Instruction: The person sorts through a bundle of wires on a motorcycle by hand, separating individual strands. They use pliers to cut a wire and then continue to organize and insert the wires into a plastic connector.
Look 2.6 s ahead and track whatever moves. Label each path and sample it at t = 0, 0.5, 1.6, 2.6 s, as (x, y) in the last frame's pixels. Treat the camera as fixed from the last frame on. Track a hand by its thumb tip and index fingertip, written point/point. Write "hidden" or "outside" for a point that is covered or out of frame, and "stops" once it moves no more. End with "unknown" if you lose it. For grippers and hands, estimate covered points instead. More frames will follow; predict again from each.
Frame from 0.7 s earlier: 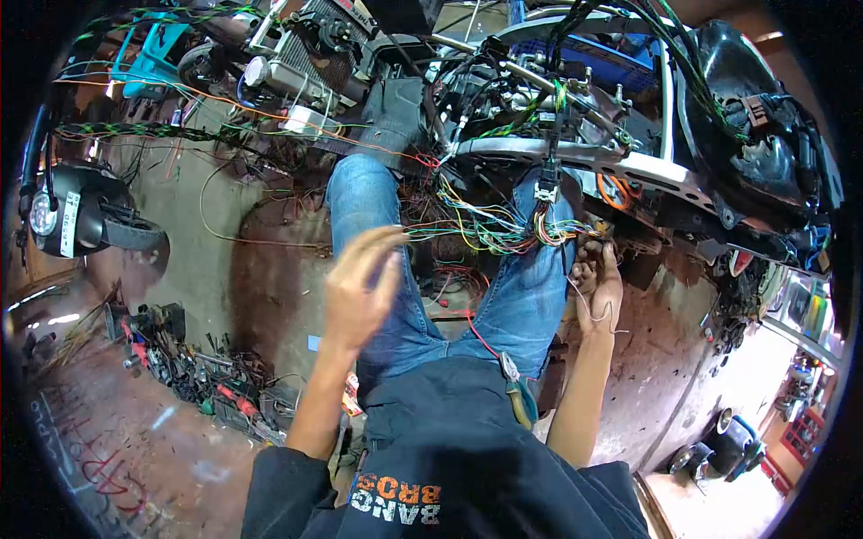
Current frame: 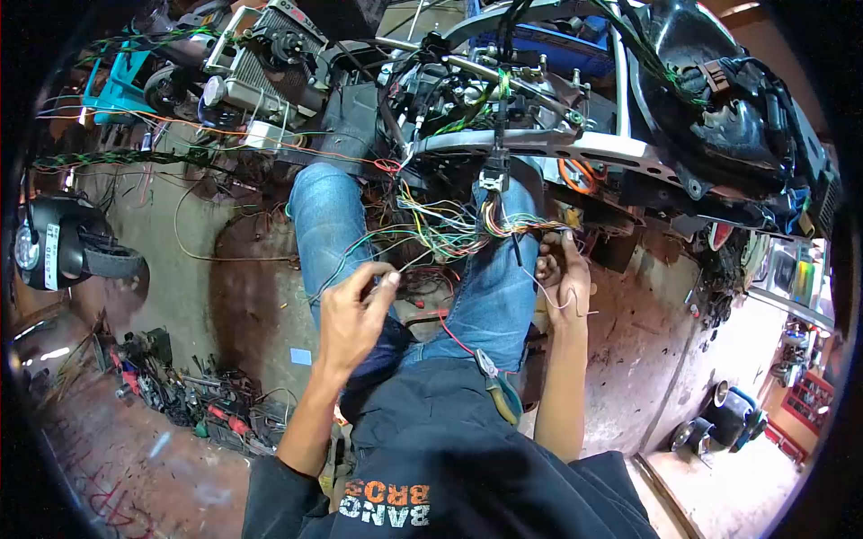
multicolored wire bundle with plastic connector: (469, 233) (459, 234) (475, 244) (495, 259)
left hand: (393, 276)/(390, 276) (370, 294)/(374, 289) (419, 229)/(425, 224) (427, 256)/(443, 231)
right hand: (572, 232)/(547, 239) (551, 242)/(533, 271) (526, 291)/(529, 269) (565, 300)/(545, 288)

